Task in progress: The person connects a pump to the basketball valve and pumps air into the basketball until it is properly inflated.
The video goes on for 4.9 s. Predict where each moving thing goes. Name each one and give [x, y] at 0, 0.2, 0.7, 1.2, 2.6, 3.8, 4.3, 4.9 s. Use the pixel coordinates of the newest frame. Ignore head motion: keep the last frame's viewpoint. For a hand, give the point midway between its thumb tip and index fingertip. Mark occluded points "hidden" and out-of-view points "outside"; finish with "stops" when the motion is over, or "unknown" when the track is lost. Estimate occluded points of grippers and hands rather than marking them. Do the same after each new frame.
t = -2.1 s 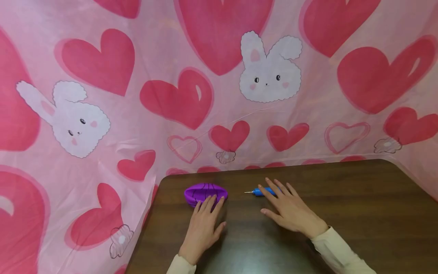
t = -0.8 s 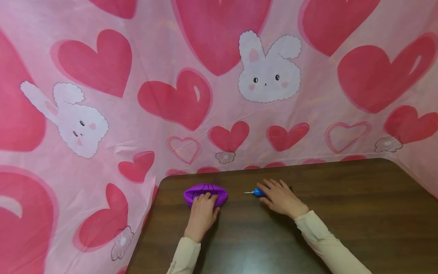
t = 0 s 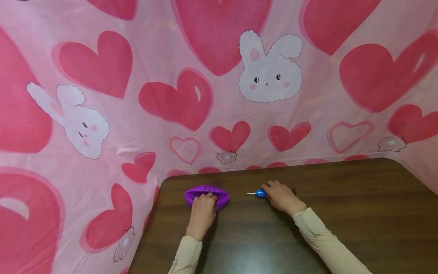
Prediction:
deflated purple basketball: [207, 196] [208, 197] [210, 200] [216, 206] [224, 215] [225, 217] [223, 218] [220, 217]
blue hand pump with black plunger: [269, 193] [269, 195] [269, 195] [264, 195] [262, 201] [262, 203] stops
left hand: [217, 206] [216, 206] [217, 204] [217, 202] [227, 210] [234, 210] stops
right hand: [265, 196] [266, 196] [267, 199] [263, 200] [260, 203] [259, 207] [257, 207] [256, 211]

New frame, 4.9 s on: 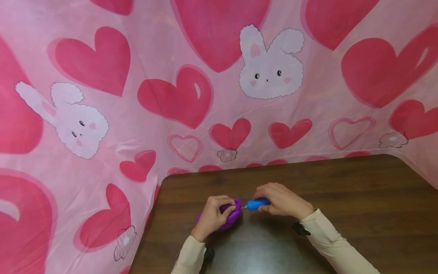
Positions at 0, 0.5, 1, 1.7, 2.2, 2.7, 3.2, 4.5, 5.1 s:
left hand: [237, 210] [237, 210] [236, 212] [239, 214] [238, 213] [237, 212] [236, 211] [244, 211] [262, 212]
right hand: [257, 209] [257, 207] [256, 210] [248, 214] [248, 214] [251, 215] [260, 215] [275, 215] [275, 215]

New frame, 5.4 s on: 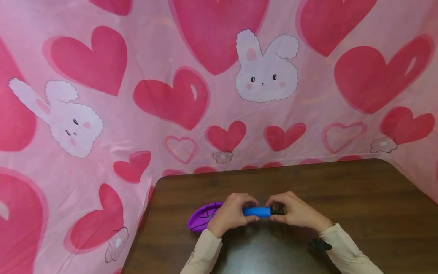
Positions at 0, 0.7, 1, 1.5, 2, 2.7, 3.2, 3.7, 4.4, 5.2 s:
blue hand pump with black plunger: [257, 212] [257, 211] [257, 209] [257, 208] [254, 204] [255, 205] [255, 205] [253, 203] [254, 206] [250, 202]
left hand: [260, 215] [260, 215] [259, 214] [259, 212] [255, 207] [256, 209] [256, 209] [255, 206] [257, 210] [252, 206]
right hand: [269, 217] [272, 213] [276, 211] [286, 209] [306, 199] [274, 206] [282, 204] [304, 195] [274, 206] [300, 194]

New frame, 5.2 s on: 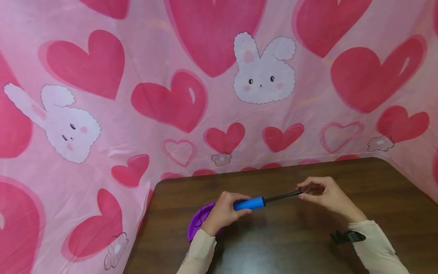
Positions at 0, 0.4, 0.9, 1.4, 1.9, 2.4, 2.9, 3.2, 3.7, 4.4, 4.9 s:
right hand: [300, 194] [291, 198] [271, 206] [284, 200] [298, 191] [268, 198] [264, 200] [271, 197] [288, 187] [262, 201] [264, 200]

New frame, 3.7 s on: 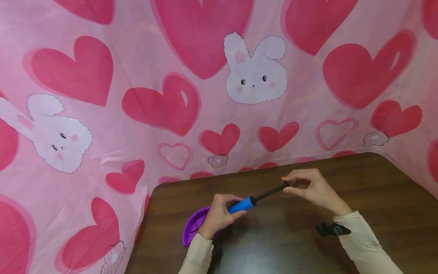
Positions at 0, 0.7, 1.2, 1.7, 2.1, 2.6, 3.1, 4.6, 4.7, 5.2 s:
right hand: [284, 187] [258, 202] [261, 201] [284, 188] [273, 193] [258, 204] [268, 200] [261, 208] [263, 207] [283, 194]

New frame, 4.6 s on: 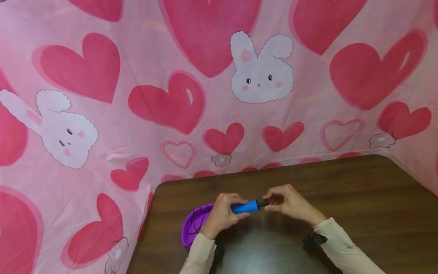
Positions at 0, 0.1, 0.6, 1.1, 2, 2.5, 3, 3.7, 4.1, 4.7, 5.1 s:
right hand: [265, 207] [267, 207] [288, 194] [281, 195] [268, 203] [289, 190] [265, 201] [270, 201] [288, 190] [262, 204] [263, 206]

